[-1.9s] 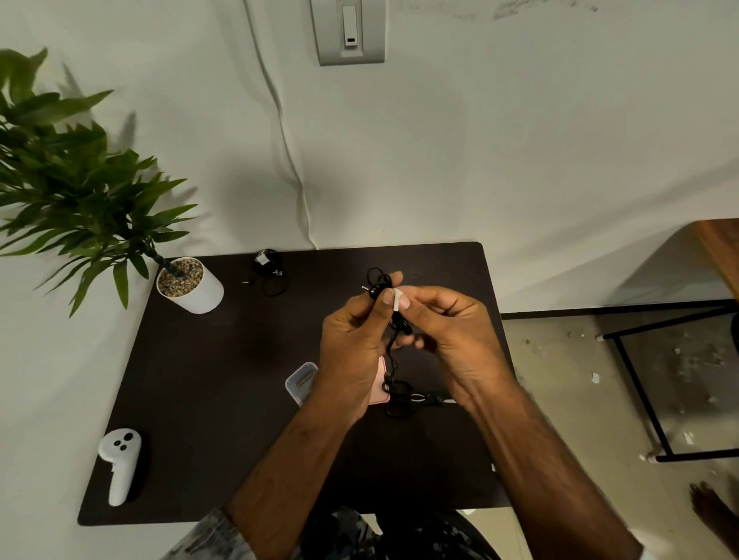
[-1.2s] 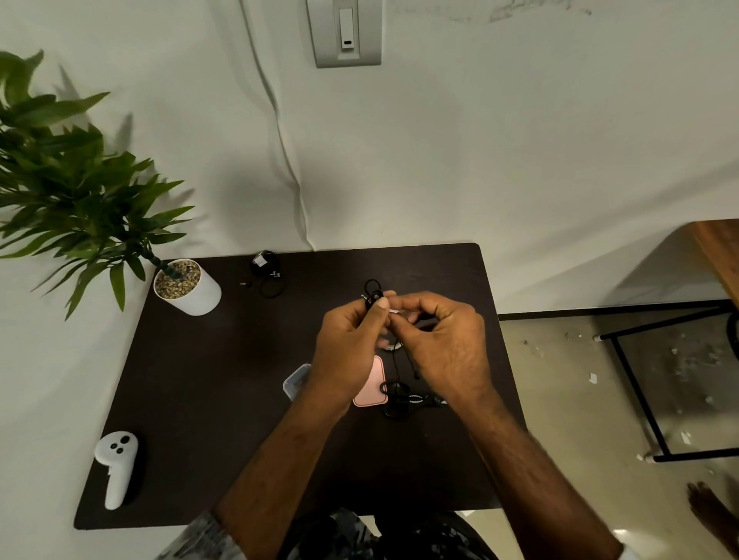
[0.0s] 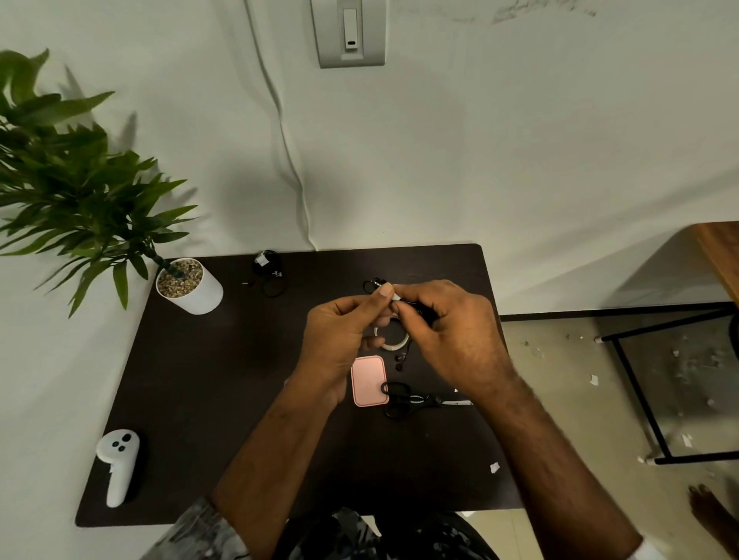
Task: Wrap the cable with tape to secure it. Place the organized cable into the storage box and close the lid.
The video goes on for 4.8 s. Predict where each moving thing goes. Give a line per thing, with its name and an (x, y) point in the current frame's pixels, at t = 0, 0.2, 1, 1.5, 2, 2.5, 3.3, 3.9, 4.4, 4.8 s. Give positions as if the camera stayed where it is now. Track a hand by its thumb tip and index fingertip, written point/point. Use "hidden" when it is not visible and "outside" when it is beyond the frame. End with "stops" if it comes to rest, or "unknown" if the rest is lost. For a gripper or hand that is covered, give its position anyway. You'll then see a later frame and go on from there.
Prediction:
black earphone cable bundle: (396, 298) (398, 304) (363, 268) (391, 292) (388, 303) (317, 276) (376, 338) (335, 377) (311, 383) (295, 375)
left hand: (387, 290)/(391, 302) (391, 297)/(394, 302) (356, 286)/(348, 273) (379, 309)/(387, 291) (387, 304)/(397, 302) (319, 280)/(330, 278) (366, 328)/(377, 350) (326, 367)/(329, 367) (302, 365)/(304, 366) (276, 366)/(292, 362)
right hand: (399, 304)/(394, 287) (403, 306)/(394, 291) (394, 316)/(389, 315) (391, 311)/(394, 304) (381, 325)/(394, 328) (367, 350)/(367, 351) (374, 341)/(366, 318) (344, 383)/(343, 380) (314, 393)/(313, 378) (296, 390)/(300, 371)

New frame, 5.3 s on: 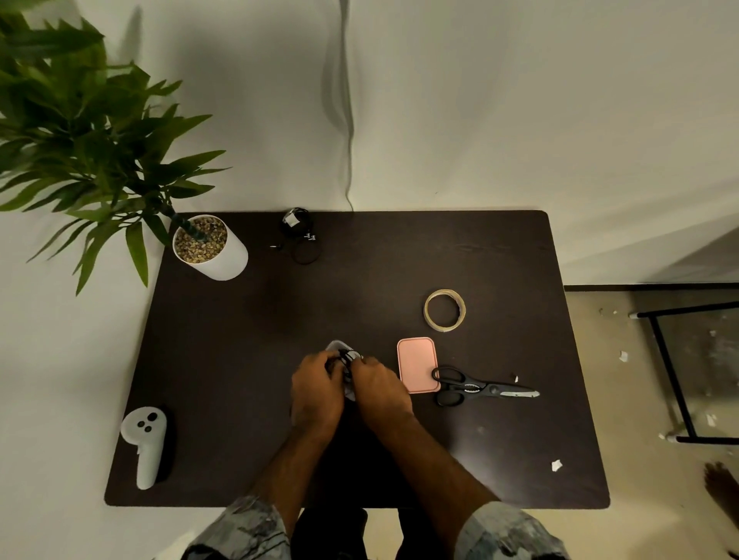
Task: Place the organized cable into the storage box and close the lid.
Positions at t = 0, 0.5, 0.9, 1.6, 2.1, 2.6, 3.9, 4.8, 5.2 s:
black earphone cable bundle: (348, 360) (351, 365) (359, 362) (362, 371) (362, 371) (362, 371) hidden hidden hidden
clear plastic storage box: (344, 363) (355, 366) (362, 366) (360, 372) (363, 371) (364, 373) hidden hidden hidden
pink box lid: (418, 365) (418, 365) (418, 365) (417, 358) (418, 354) (419, 351) (368, 370) (375, 359) (377, 357)
black-handled scissors: (477, 388) (477, 388) (477, 388) (477, 388) (477, 388) (477, 388) (477, 388) (499, 387) (516, 307)
left hand: (336, 362)/(336, 351) (341, 371)/(338, 354) (342, 363)/(346, 352) (347, 378)/(336, 353) (338, 372)/(335, 361) (337, 376)/(332, 365) (347, 371)/(338, 350) (359, 366)/(338, 344) (369, 382)/(353, 367)
right hand: (354, 389)/(353, 368) (363, 382)/(364, 362) (368, 402)/(367, 380) (402, 388)/(420, 375) (410, 389)/(415, 383) (446, 359)/(447, 348) (396, 381)/(395, 365) (474, 384)/(510, 387) (508, 333)/(514, 304)

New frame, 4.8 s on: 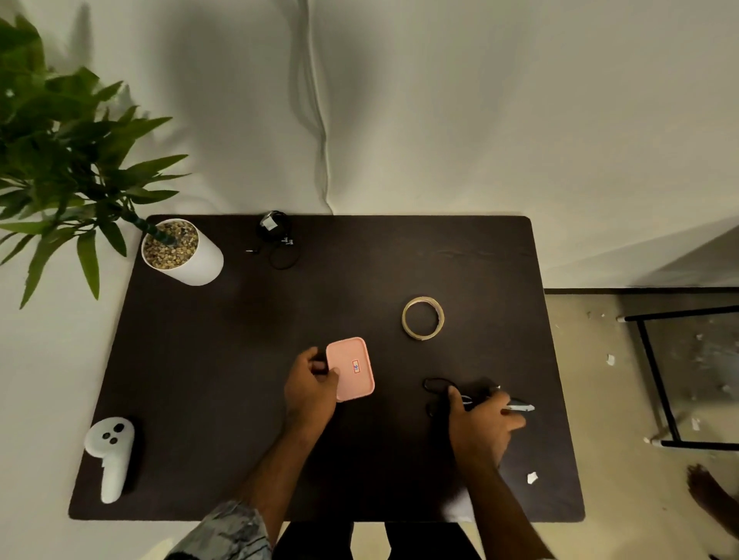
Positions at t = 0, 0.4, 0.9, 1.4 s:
pink box lid: (351, 368) (354, 365) (355, 360) (361, 346)
black-handled scissors: (472, 400) (494, 316) (494, 298) (494, 298)
roll of masking tape: (423, 318) (423, 318) (446, 311) (470, 304)
left hand: (333, 376)/(313, 353) (344, 392)/(328, 376) (345, 386)/(335, 381) (351, 364)/(336, 357)
right hand: (450, 395)/(487, 397) (486, 342)/(493, 313) (444, 327)/(457, 328) (477, 328)/(497, 312)

